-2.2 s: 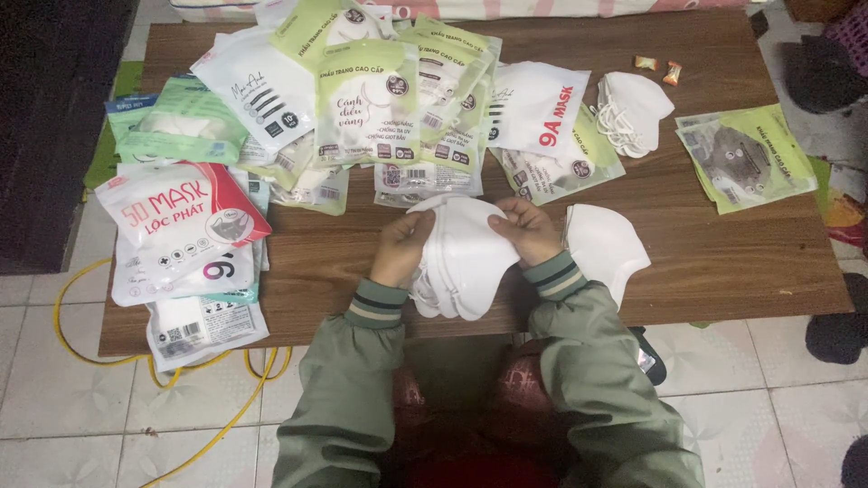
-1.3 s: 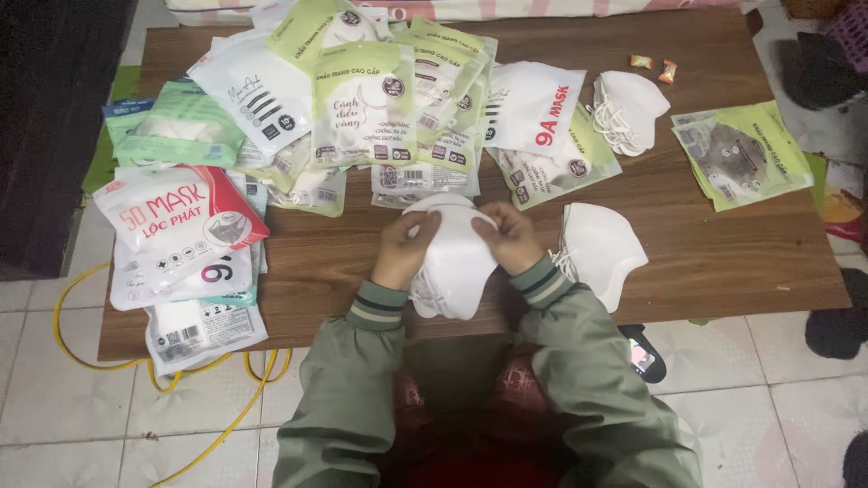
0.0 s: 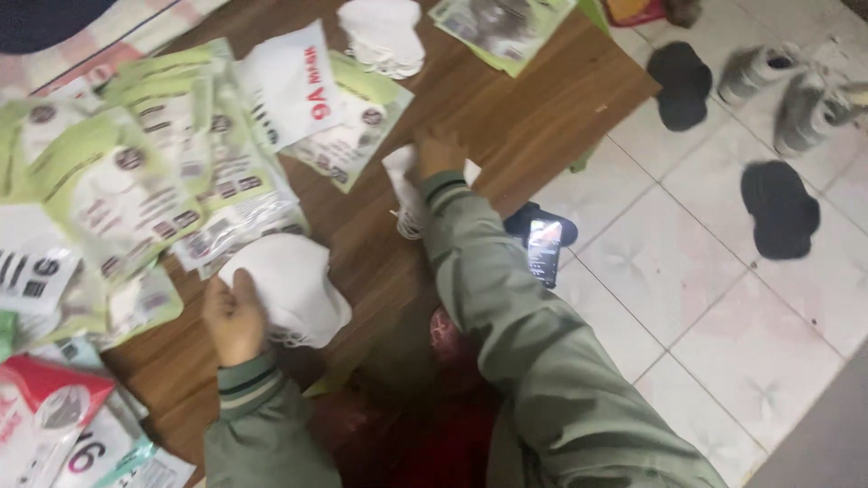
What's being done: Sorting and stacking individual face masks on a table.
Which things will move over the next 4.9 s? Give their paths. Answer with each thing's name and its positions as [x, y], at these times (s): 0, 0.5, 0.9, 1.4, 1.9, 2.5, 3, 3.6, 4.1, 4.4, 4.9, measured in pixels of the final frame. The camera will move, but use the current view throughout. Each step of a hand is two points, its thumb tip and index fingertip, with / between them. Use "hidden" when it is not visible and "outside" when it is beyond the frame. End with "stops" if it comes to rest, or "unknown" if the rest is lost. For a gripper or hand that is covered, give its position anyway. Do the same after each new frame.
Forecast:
stack of white face masks: [285, 287] [300, 294] [296, 300] [300, 297] [300, 297] [304, 306] [299, 296] stops
white face mask: [414, 179] [316, 280] [313, 296] hidden hidden hidden hidden hidden hidden hidden hidden
white face mask: hidden [434, 188] [434, 188] [416, 185] [413, 183] [318, 301] hidden hidden hidden hidden hidden
white face mask: hidden hidden hidden hidden hidden [434, 194] [416, 186] [407, 191] [403, 199] stops
left hand: [241, 275]/[241, 267] [241, 275]/[248, 267] [285, 278]/[278, 271] [265, 280]/[272, 262] [263, 284]/[266, 261] [276, 268]/[286, 274] [264, 270]/[268, 278] [264, 275]/[271, 277] [255, 276]/[259, 273] stops
right hand: [412, 166]/[417, 143] [299, 247]/[296, 230] [287, 265]/[284, 251] [405, 184]/[422, 139] [400, 158]/[407, 156] [292, 265]/[290, 252] [394, 181]/[408, 155] [413, 172]/[415, 154] [406, 187]/[408, 166] [404, 191]/[415, 161] [406, 173]/[415, 163]

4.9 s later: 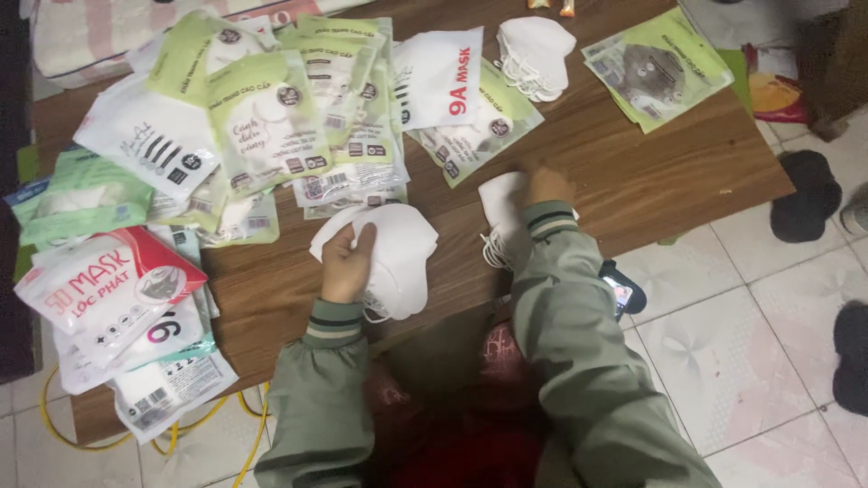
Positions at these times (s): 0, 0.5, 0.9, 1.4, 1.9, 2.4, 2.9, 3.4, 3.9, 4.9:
white face mask: [506, 207] [502, 204] [461, 224] [415, 260] hidden hidden hidden hidden hidden hidden
white face mask: hidden hidden hidden [534, 220] [519, 227] [511, 222] [500, 216] [425, 269] hidden hidden
white face mask: hidden hidden hidden hidden hidden hidden hidden hidden [499, 239] [492, 211]
left hand: [366, 227]/[370, 222] [367, 225]/[372, 221] [370, 224]/[374, 223] [382, 225]/[387, 225] [373, 229]/[361, 199] [375, 233]/[384, 220] [374, 232]/[383, 219] [404, 232]/[400, 229] [367, 221]/[371, 222] [353, 220]/[364, 218]
right hand: [519, 183]/[529, 177] [523, 172]/[521, 169] [477, 176]/[477, 169] [419, 210]/[417, 206] [530, 221]/[540, 184] [514, 211]/[536, 183] [513, 169]/[520, 163] [422, 214]/[424, 209] [503, 226]/[518, 203] [500, 173]/[512, 165]

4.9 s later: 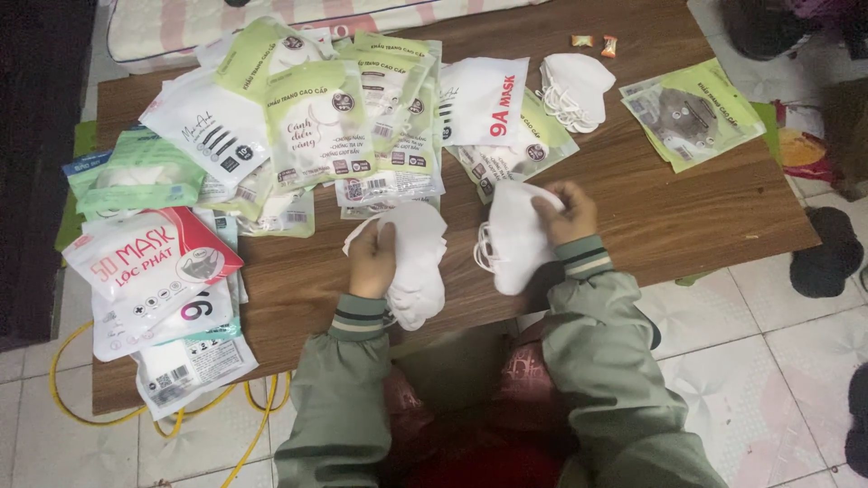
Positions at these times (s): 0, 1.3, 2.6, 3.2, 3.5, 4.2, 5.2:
stack of white face masks: [411, 260] [426, 257] [406, 276] [420, 279] [346, 248] [414, 279] [444, 263]
white face mask: [519, 233] [436, 247] hidden hidden hidden hidden hidden
white face mask: hidden [518, 245] [435, 264] hidden hidden hidden hidden
pile of white face masks: hidden hidden hidden hidden [424, 351] [576, 296] [535, 268]
left hand: [389, 226]/[398, 226] [397, 226]/[406, 224] [423, 239]/[423, 237] [391, 250]/[382, 241] [325, 252]/[310, 248] [390, 272]/[381, 261] [430, 245]/[436, 229]
right hand: [531, 198]/[543, 192] [527, 227]/[545, 206] [430, 240]/[443, 231] [440, 218]/[442, 214] [397, 282]/[392, 255] [521, 302]/[508, 264] [544, 228]/[558, 188]

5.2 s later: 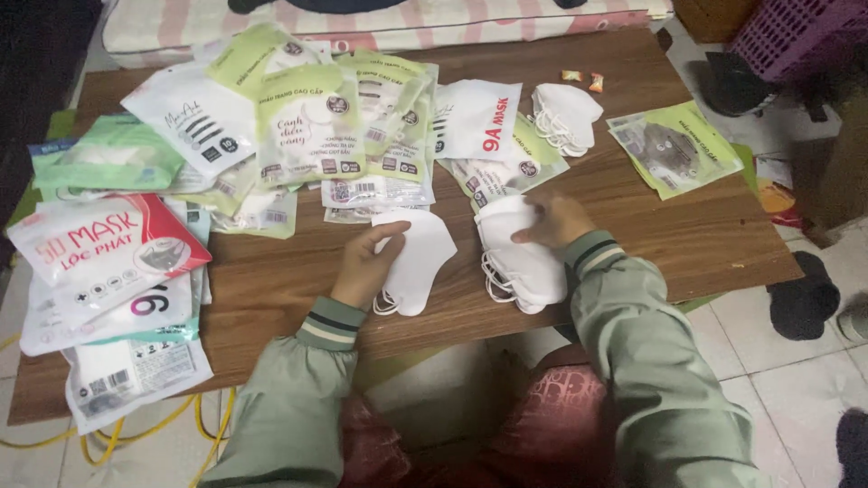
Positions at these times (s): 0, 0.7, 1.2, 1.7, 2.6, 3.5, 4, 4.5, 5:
white face mask: [521, 247] [487, 240] [421, 258] hidden hidden hidden hidden hidden hidden
white face mask: hidden hidden hidden [511, 255] [435, 273] hidden hidden hidden hidden
white face mask: hidden hidden hidden hidden hidden [514, 252] [533, 219] [445, 267] [434, 272]
left hand: [401, 241]/[409, 225] [402, 233]/[407, 224] [400, 235]/[406, 235] [388, 228]/[393, 234] [411, 244]/[417, 246] [395, 234]/[403, 237] [393, 233]/[401, 237] [395, 234]/[404, 239] [409, 242]/[415, 247]
right hand: [514, 241]/[528, 205] [491, 199]/[494, 192] [461, 212]/[463, 199] [505, 244]/[516, 218] [437, 243]/[440, 230] [502, 251]/[515, 220] [550, 192]/[550, 182] [455, 242]/[452, 236] [441, 249]/[442, 242]

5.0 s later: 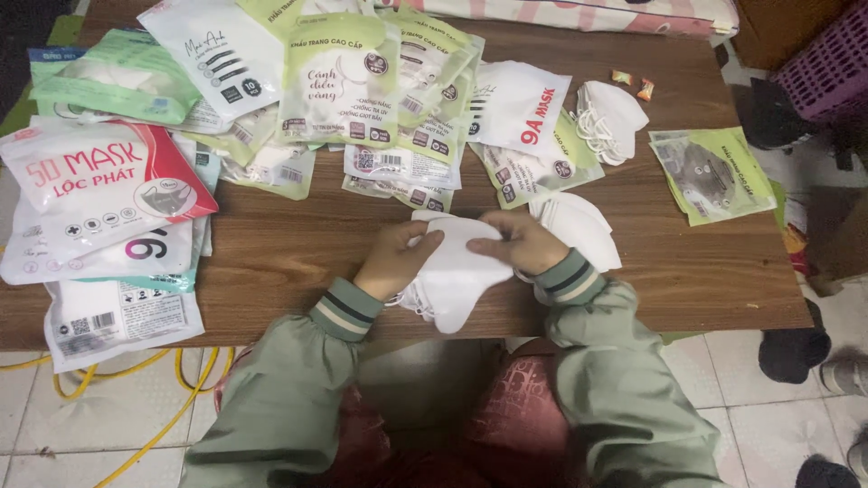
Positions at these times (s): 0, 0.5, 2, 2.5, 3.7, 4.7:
white face mask: hidden [565, 246] [455, 275] hidden hidden hidden
white face mask: hidden hidden hidden hidden [545, 242] [447, 263]
right hand: [473, 247]/[474, 240] [555, 240]/[585, 205] [452, 254]/[455, 240] [543, 224]/[549, 200] [556, 198]/[561, 190] [509, 204]/[511, 193]

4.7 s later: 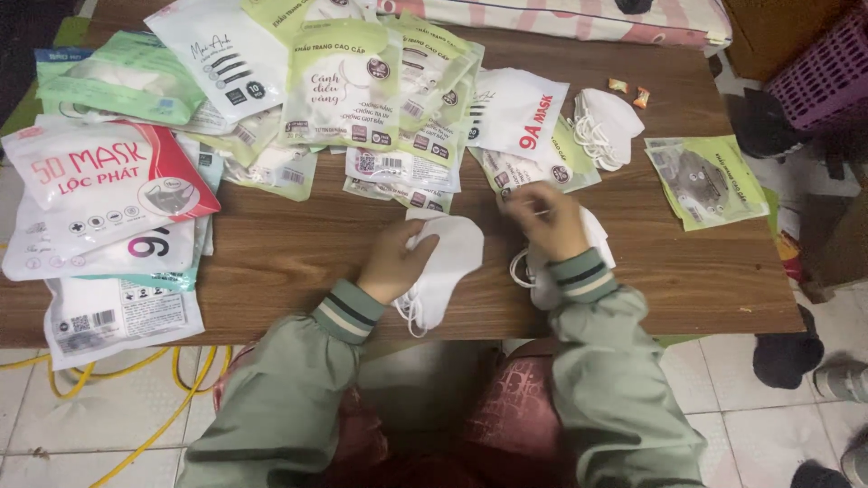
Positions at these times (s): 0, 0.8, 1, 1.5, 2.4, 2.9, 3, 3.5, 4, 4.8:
white face mask: hidden [559, 250] [560, 249] [519, 251] [433, 264] hidden hidden hidden hidden hidden
left hand: [439, 236]/[436, 230] [431, 233]/[431, 226] [431, 234]/[430, 227] [429, 230]/[424, 225] [418, 233]/[399, 207] [423, 217]/[419, 236] [417, 217]/[418, 232] [408, 221]/[421, 224] [412, 221]/[419, 218] [421, 225]/[382, 193]
right hand: [508, 208]/[510, 196] [554, 238]/[582, 217] [579, 220]/[583, 210] [549, 197]/[542, 190] [460, 264]/[435, 217] [456, 265]/[459, 268] [461, 274]/[466, 272] [458, 261]/[454, 267] [451, 292]/[446, 252] [452, 263]/[455, 213]

